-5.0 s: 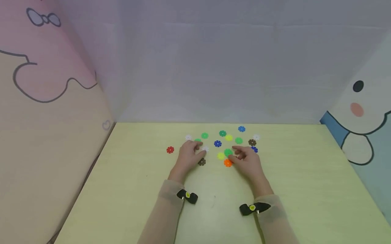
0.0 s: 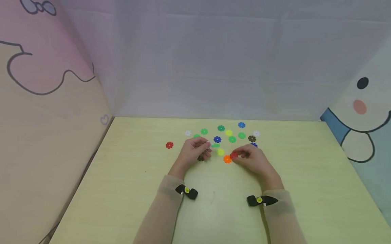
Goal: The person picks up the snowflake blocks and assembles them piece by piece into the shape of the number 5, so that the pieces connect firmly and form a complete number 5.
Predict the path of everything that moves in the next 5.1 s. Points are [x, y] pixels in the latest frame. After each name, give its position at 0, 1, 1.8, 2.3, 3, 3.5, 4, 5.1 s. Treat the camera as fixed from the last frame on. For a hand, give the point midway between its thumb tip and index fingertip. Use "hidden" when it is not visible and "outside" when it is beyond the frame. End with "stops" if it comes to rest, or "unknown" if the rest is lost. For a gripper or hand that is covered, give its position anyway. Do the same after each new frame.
red snowflake block: [234, 155] [228, 146] [225, 146] stops
right hand: [233, 156] [227, 148] [222, 148] [221, 149] [221, 150] [220, 150] [220, 151] [254, 143]

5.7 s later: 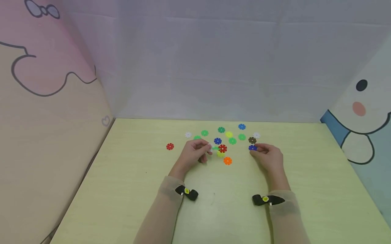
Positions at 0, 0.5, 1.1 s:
dark blue snowflake block: [252, 148] [248, 147] [234, 146]
right hand: [252, 148] [248, 148] [235, 144]

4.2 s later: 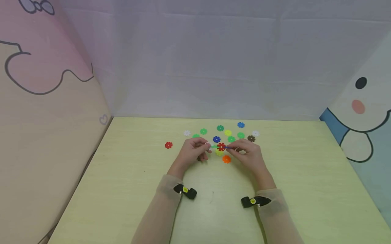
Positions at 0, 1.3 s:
right hand: [227, 150] [225, 159]

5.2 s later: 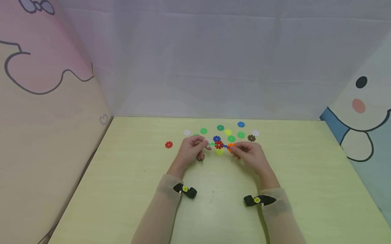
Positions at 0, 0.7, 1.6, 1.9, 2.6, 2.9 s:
white snowflake block: [208, 143] [207, 144] [211, 154] [211, 154] [206, 145] [203, 146]
red snowflake block: [219, 145] [218, 144] [221, 147] [221, 147] [213, 135] [209, 136]
dark blue snowflake block: [225, 146] [225, 145] [227, 145] [226, 145] [218, 131] [214, 132]
orange snowflake block: [231, 147] [231, 146] [233, 143] [232, 143] [221, 127] [217, 129]
left hand: [207, 143] [207, 143] [209, 153] [210, 154] [205, 145] [202, 145]
right hand: [229, 150] [230, 148] [231, 142] [230, 141] [221, 150] [218, 152]

